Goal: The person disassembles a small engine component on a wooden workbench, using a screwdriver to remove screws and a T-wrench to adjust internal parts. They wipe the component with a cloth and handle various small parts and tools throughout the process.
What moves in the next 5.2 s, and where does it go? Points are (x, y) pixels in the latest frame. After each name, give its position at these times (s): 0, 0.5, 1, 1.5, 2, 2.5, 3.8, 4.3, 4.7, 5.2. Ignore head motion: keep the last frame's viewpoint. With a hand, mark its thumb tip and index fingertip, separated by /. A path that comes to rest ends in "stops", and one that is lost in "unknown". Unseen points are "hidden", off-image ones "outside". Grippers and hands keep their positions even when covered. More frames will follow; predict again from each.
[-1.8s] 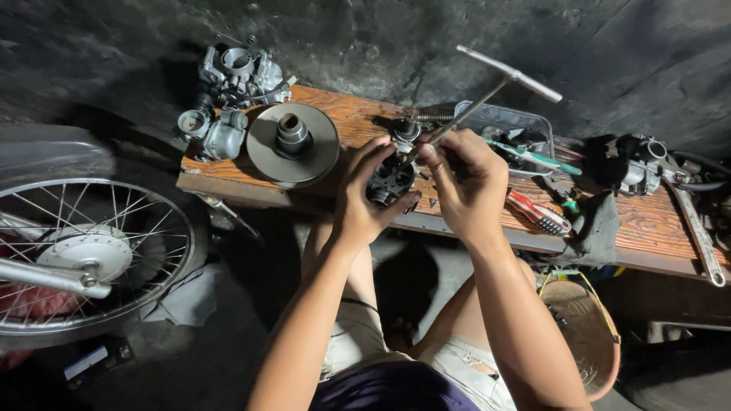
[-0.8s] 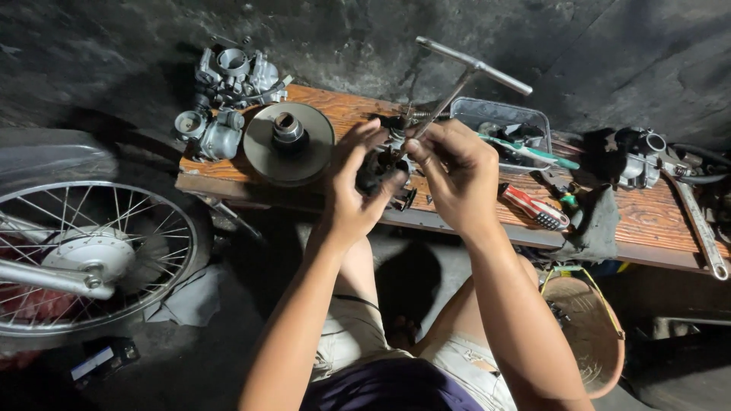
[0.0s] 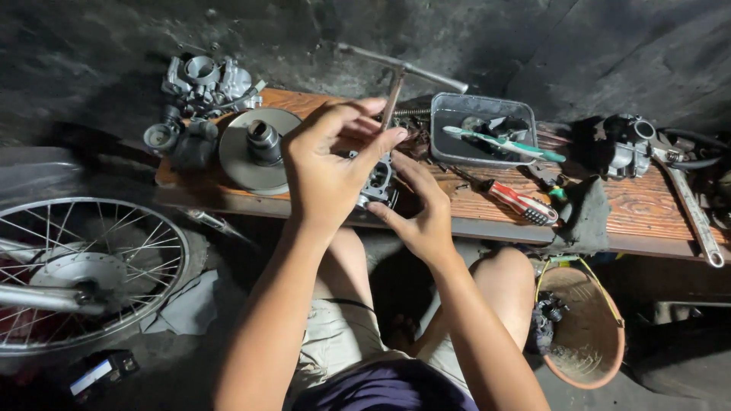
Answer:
left hand: (402, 132)/(383, 105) (393, 133)/(378, 133) (393, 133)/(376, 133) (399, 131)/(380, 132) (399, 131)/(382, 133) (383, 130)/(380, 124) (395, 132)/(386, 134) (395, 134)/(386, 136) (388, 131)/(390, 131) (388, 132)/(389, 130)

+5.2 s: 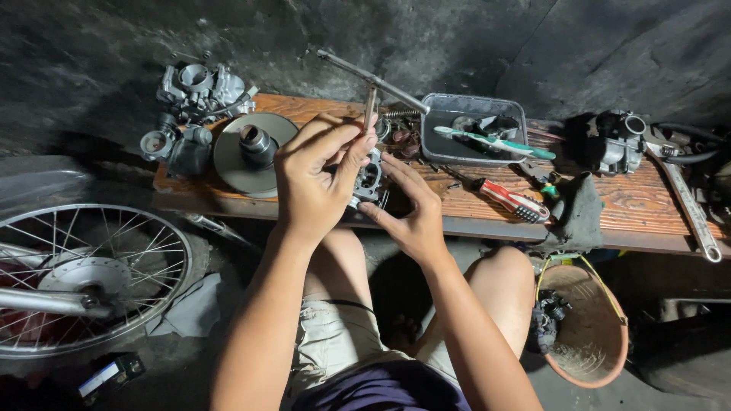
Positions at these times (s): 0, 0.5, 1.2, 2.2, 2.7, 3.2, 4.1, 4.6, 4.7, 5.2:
metal T-handle wrench: (370, 107) (375, 111) (379, 129) (363, 113) (354, 110) (355, 110) (364, 114) (368, 118) stops
left hand: (371, 132)/(373, 129) (373, 133)/(375, 129) (375, 147)/(375, 141) (368, 138)/(373, 122) (359, 137)/(370, 120) (362, 135)/(368, 119) (370, 138)/(365, 127) (373, 137)/(371, 130) (376, 139)/(372, 136) (379, 139)/(374, 139)

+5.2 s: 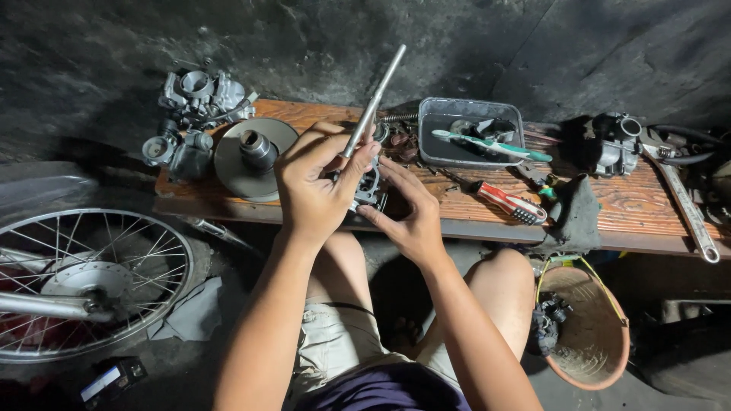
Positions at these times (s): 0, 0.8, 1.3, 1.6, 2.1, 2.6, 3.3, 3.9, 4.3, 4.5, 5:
left hand: (377, 141)/(372, 142) (372, 144)/(370, 137) (376, 145)/(374, 147) (377, 144)/(372, 146) (375, 142)/(370, 142) (361, 141)/(370, 126) (369, 148)/(373, 137) (367, 150)/(375, 141) (367, 147)/(369, 139) stops

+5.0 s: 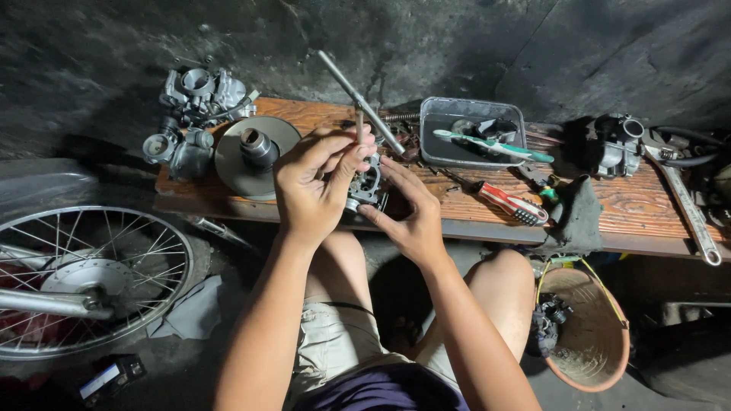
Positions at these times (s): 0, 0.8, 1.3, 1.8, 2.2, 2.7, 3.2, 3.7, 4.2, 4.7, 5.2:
metal T-handle wrench: (360, 124) (373, 123) (374, 126) (366, 118) (364, 121) (364, 126) (364, 130) (366, 131) (374, 129) (362, 114) (368, 117)
left hand: (367, 145)/(369, 138) (370, 146)/(373, 139) (370, 149)/(370, 141) (358, 145)/(372, 133) (372, 142)/(372, 134) (371, 145)/(371, 136) (369, 147)/(371, 145) (373, 147)/(375, 136) (376, 146)/(380, 141) (368, 140)/(372, 130) (379, 138)/(379, 127)

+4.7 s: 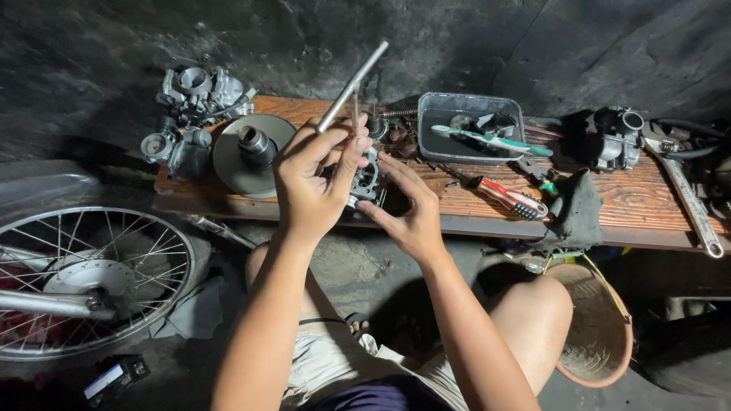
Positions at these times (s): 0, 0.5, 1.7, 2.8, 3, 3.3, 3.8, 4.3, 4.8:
metal T-handle wrench: (355, 112) (361, 115) (355, 120) (358, 121) (359, 123) (364, 124) (353, 122) (356, 119) (344, 109)

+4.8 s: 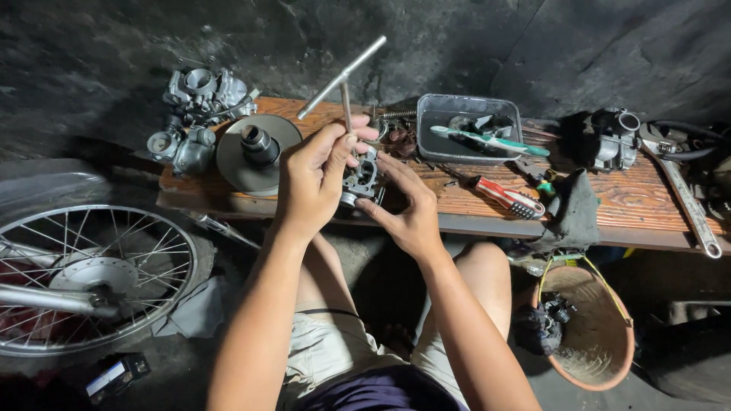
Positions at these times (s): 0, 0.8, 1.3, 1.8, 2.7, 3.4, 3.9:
metal T-handle wrench: (346, 107) (352, 108) (349, 112) (349, 110) (373, 115) (306, 90) (317, 68)
left hand: (351, 135)/(369, 119) (360, 133)/(370, 125) (360, 135)/(374, 130) (358, 133)/(374, 129) (377, 141)/(381, 143) (329, 120)/(341, 105) (339, 73)/(338, 62)

